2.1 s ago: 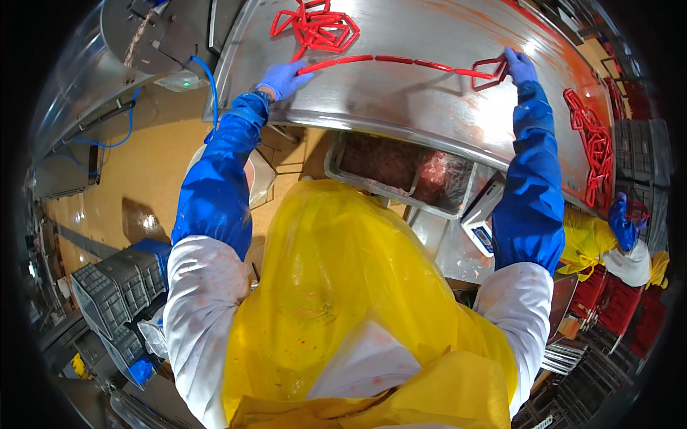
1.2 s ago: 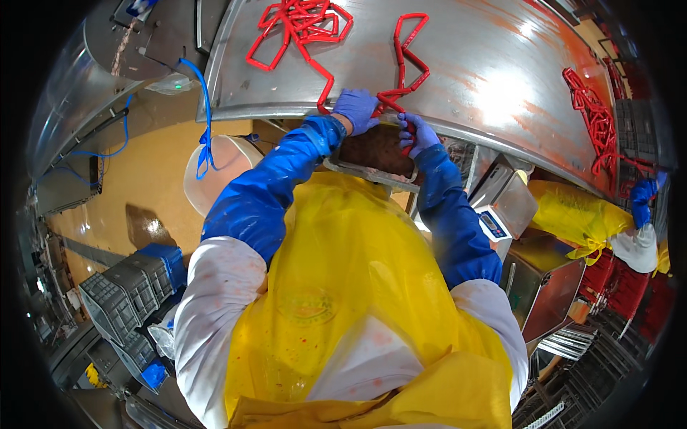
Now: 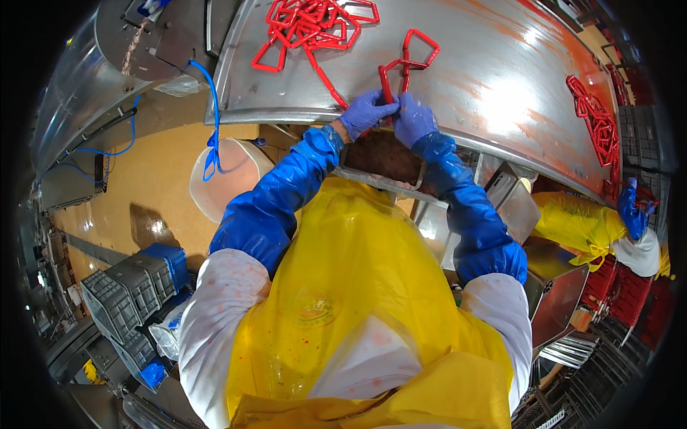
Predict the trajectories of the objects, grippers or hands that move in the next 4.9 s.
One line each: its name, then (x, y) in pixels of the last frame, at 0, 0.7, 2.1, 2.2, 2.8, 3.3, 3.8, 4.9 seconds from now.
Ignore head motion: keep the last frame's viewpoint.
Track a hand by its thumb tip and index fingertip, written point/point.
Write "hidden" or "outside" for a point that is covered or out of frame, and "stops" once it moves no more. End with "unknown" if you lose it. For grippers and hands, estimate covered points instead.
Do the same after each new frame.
left hand: (397, 108)/(399, 106) (366, 83)/(366, 91) (366, 119)/(370, 118) (368, 118)/(373, 116) (377, 63)/(373, 51) (244, 150)/(242, 151) (277, 272)/(317, 237) (273, 182)/(264, 179)
right hand: (397, 117)/(397, 103) (395, 161)/(397, 160) (375, 114)/(375, 111) (372, 116)/(374, 112) (432, 59)/(432, 50) (416, 202)/(417, 204) (277, 186)/(272, 178) (416, 110)/(427, 114)

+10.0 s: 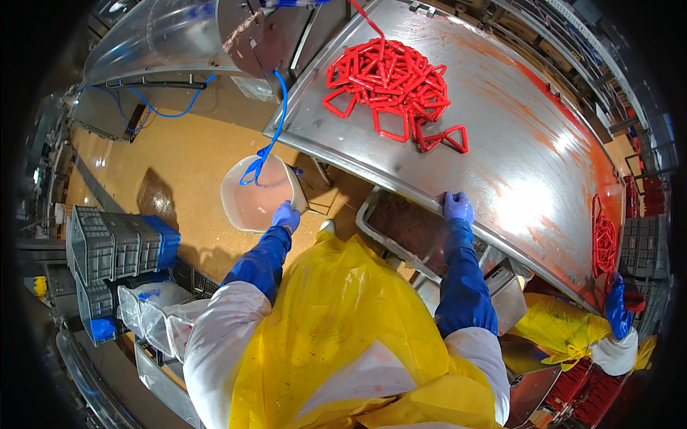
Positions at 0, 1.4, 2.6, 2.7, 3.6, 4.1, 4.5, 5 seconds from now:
string of red sausage links: (389, 82) (393, 84) (384, 83) (380, 83) (395, 88) (397, 89) (393, 87) (401, 89)
left hand: (296, 211)/(290, 205) (365, 70)/(358, 62) (393, 145)/(390, 144) (419, 187)/(419, 181) (420, 197)/(418, 207) (440, 191)/(441, 190) (430, 191)/(425, 189) (446, 143)/(438, 153)
right hand: (449, 193)/(454, 201) (449, 197)/(453, 203) (514, 192)/(504, 198) (461, 172)/(450, 180) (409, 207)/(408, 205) (433, 194)/(438, 183) (428, 196)/(426, 196) (416, 226)/(419, 227)

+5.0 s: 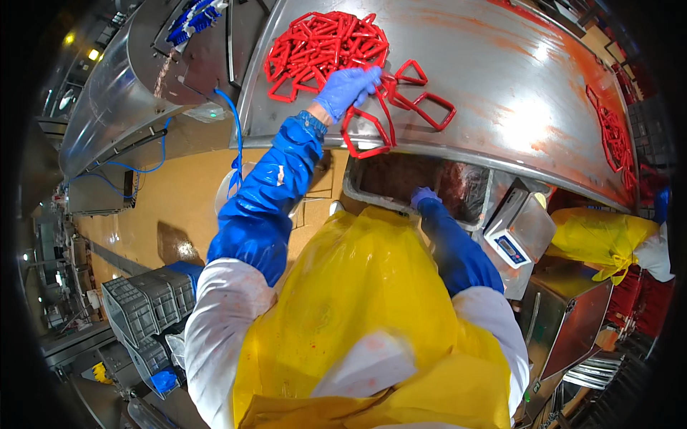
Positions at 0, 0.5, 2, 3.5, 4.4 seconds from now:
string of red sausage links: (328, 51) (331, 53) (312, 59) (491, 6) (485, 43)
left hand: (383, 79)/(383, 92) (379, 112)/(380, 118) (371, 122)/(379, 124) (383, 27)/(380, 26) (253, 101)/(259, 98)
right hand: (409, 175)/(413, 176) (385, 132)/(389, 128) (383, 123)/(384, 115) (442, 139)/(447, 143) (273, 158)/(264, 140)

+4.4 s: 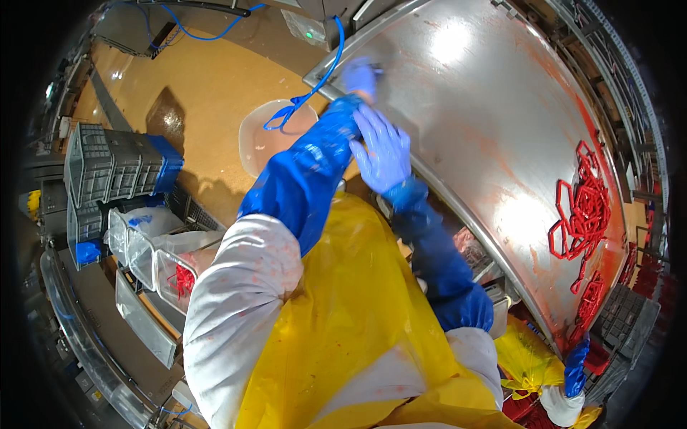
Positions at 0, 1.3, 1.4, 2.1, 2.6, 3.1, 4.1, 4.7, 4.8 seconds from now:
string of red sausage links: hidden hidden hidden hidden hidden hidden (507, 123) (477, 78) (483, 85)
left hand: (361, 57)/(368, 59) (323, 157)/(328, 161) (331, 178)/(349, 187) (327, 192)/(324, 195) (398, 117)/(403, 135) (324, 176)/(314, 166) (430, 100)/(440, 48) (365, 229)/(370, 215) (389, 214)/(398, 198)
right hand: (361, 144)/(365, 120) (329, 147)/(329, 148) (349, 158)/(344, 160) (470, 221)/(468, 222) (384, 190)/(388, 184) (477, 198)/(477, 206) (477, 186)/(479, 187) (476, 131)/(481, 128) (468, 145)/(468, 145)

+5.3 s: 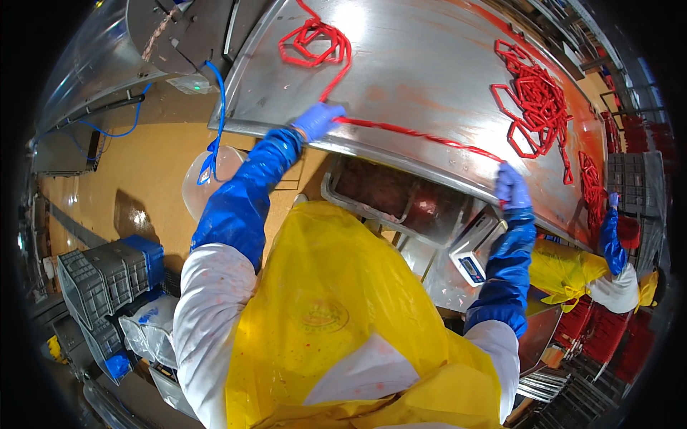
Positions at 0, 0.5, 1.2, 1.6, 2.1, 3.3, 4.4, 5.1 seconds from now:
string of red sausage links: (322, 56) (328, 90) (348, 74) (351, 78) (347, 65) (344, 26) (326, 27) (336, 48)
left hand: (340, 122)/(341, 117) (401, 150)/(400, 140) (392, 146)/(395, 147) (393, 144)/(380, 149) (390, 129)/(385, 130) (384, 153)/(376, 161) (386, 132)/(380, 135) (347, 151)/(350, 146)
right hand: (508, 167)/(507, 172) (423, 131)/(418, 138) (398, 144)/(397, 152) (385, 145)/(382, 153) (393, 140)/(396, 134) (381, 155)/(378, 160) (382, 140)/(387, 138) (354, 153)/(356, 151)

